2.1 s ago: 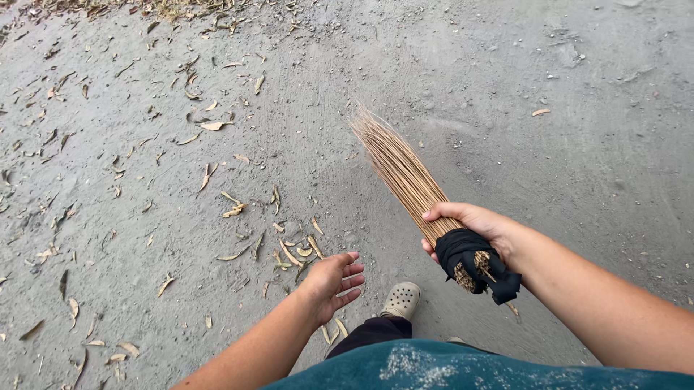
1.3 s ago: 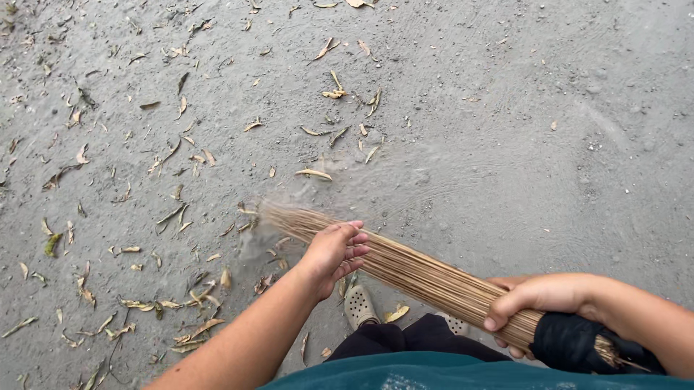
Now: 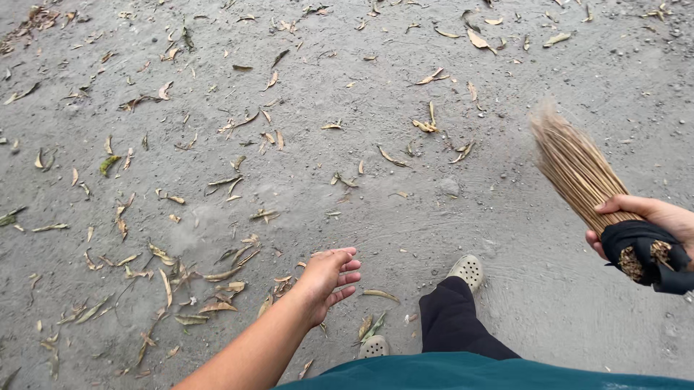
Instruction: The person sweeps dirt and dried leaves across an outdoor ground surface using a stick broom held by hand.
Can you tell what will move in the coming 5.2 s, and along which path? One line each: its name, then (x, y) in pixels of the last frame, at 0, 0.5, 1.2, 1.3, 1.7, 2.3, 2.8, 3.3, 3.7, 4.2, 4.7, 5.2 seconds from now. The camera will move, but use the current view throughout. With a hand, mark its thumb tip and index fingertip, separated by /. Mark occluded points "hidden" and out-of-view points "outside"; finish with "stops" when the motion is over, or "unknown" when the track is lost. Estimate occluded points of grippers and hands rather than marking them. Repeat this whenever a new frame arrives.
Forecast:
stick broom with black wrapped handle: (600, 197) (479, 200) (611, 55) (540, 74) (614, 60) outside outside outside outside (685, 142) (593, 277) outside
left hand: (347, 258)/(355, 253) (429, 164)/(430, 163) (432, 91)/(434, 96) (428, 83)/(429, 87) (471, 37)/(472, 41) (557, 123)/(553, 129) (673, 148)/(662, 153) (657, 155)/(649, 160) (578, 175)/(571, 181) (493, 229)/(491, 236) (485, 207)/(487, 214) (489, 220)/(487, 223)
right hand: (595, 209)/(594, 223) (504, 214)/(501, 228) (596, 66)/(596, 82) (538, 90)/(540, 103) (649, 62)/(636, 88) outside outside outside outside outside outside/(613, 279) outside

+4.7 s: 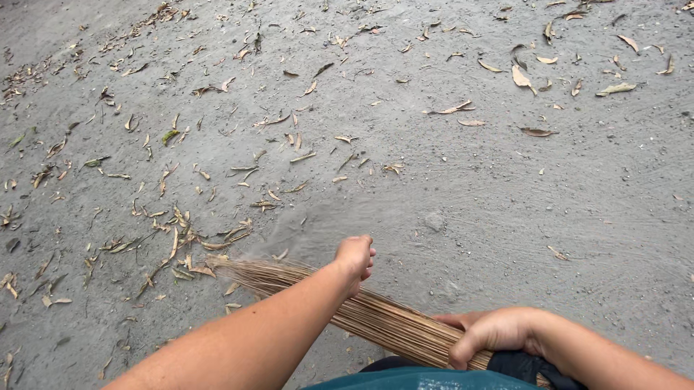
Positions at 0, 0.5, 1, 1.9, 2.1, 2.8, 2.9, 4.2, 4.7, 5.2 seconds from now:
stick broom with black wrapped handle: (385, 323) (589, 248) (421, 318) (451, 253) (485, 228) (571, 154) (554, 151) outside (644, 22) outside
left hand: (370, 239)/(373, 246) (361, 251)/(364, 254) (366, 235)/(370, 238) (390, 223)/(393, 227) (420, 182)/(421, 186) (457, 165)/(457, 170) (473, 147)/(473, 151) (537, 42)/(535, 50) outside/(608, 0) outside
right hand: (459, 370)/(423, 336) (580, 279)/(589, 294) (462, 353)/(447, 336) (477, 281)/(467, 267) (541, 250)/(506, 243) (591, 185)/(596, 167) (586, 183)/(580, 159) outside (679, 33)/(674, 39) outside

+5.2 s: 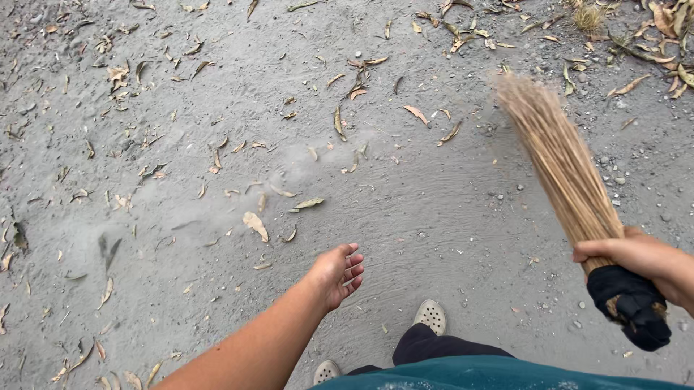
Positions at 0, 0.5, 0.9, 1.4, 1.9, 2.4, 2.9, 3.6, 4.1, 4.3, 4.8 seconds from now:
stick broom with black wrapped handle: (582, 206) (492, 189) (579, 101) (475, 82) outside outside outside outside (428, 13) outside (339, 143)
left hand: (352, 247)/(357, 249) (361, 236)/(363, 241) (384, 139)/(387, 146) (342, 112)/(346, 119) (401, 55)/(400, 65) (471, 26)/(468, 40) (455, 36)/(452, 48) (465, 25)/(465, 37) (446, 4)/(469, 24) outside/(497, 1) (351, 138)/(364, 136)
right hand: (573, 256)/(592, 254) (502, 230)/(512, 208) (589, 145)/(598, 155) (483, 97)/(488, 109) outside/(622, 3) outside outside outside outside/(474, 16) outside/(487, 13) (365, 141)/(366, 153)

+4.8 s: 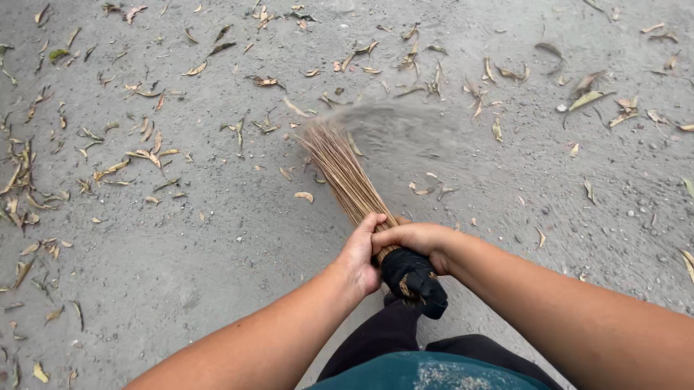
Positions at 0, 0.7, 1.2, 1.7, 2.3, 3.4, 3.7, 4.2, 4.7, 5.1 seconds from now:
stick broom with black wrapped handle: (365, 208) outside outside (200, 354) (212, 355) (233, 244) (306, 211) (563, 269) (467, 176) (593, 112)
left hand: (383, 214)/(398, 223) outside outside (216, 377)/(242, 380) (242, 370)/(254, 381) (264, 252)/(282, 266) (345, 233)/(361, 246) (569, 307)/(561, 325) (506, 209)/(503, 228) (605, 141)/(607, 156)
right hand: (371, 244)/(374, 242) outside outside outside/(233, 370) outside/(212, 389) (223, 299)/(248, 273) (316, 280)/(339, 238) (510, 306)/(518, 303) (481, 225)/(472, 219) (553, 122)/(544, 139)

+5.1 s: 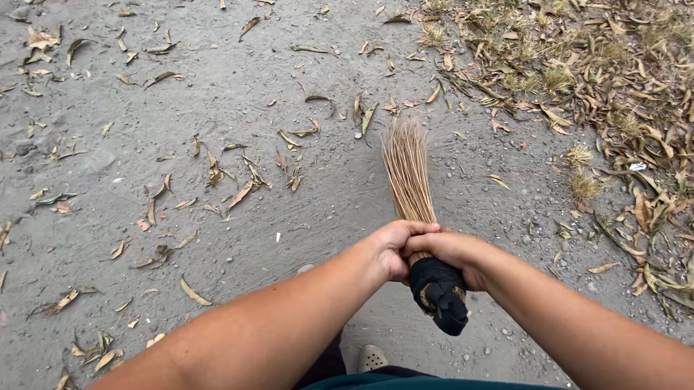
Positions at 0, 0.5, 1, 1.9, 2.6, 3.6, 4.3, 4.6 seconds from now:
stick broom with black wrapped handle: (416, 214) (271, 196) (518, 87) (506, 72) (522, 80) (449, 69) (383, 131) (313, 182)
left hand: (439, 226)/(448, 234) (322, 198)/(322, 210) (373, 135)/(374, 144) (514, 79)/(520, 92) (549, 75)/(554, 90) (470, 65)/(470, 90) (409, 130)/(418, 148) (325, 177)/(335, 192)
right hand: (403, 253)/(404, 259) (316, 230)/(307, 221) (510, 109)/(512, 120) (518, 80)/(519, 94) (559, 77)/(562, 99) (472, 83)/(474, 100) (413, 152)/(420, 169) (328, 203)/(337, 214)

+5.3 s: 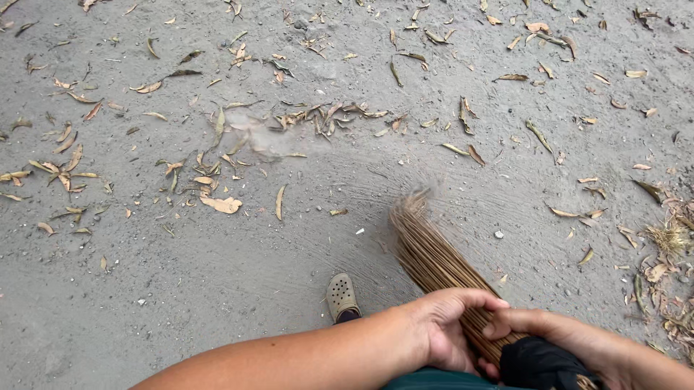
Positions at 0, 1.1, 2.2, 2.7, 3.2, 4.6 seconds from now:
stick broom with black wrapped handle: (461, 284) (542, 165) (576, 133) (629, 186) (670, 173) (586, 39)
left hand: (508, 296)/(513, 321) (371, 202)/(376, 206) (445, 147)/(455, 158) (495, 130)/(496, 142) (481, 119)/(482, 132) (500, 96)/(499, 105)
right hand: (449, 282)/(445, 304) (524, 166)/(522, 172) (576, 153)/(576, 164) (659, 210)/(630, 224) (633, 174)/(625, 184) (618, 59)/(587, 73)

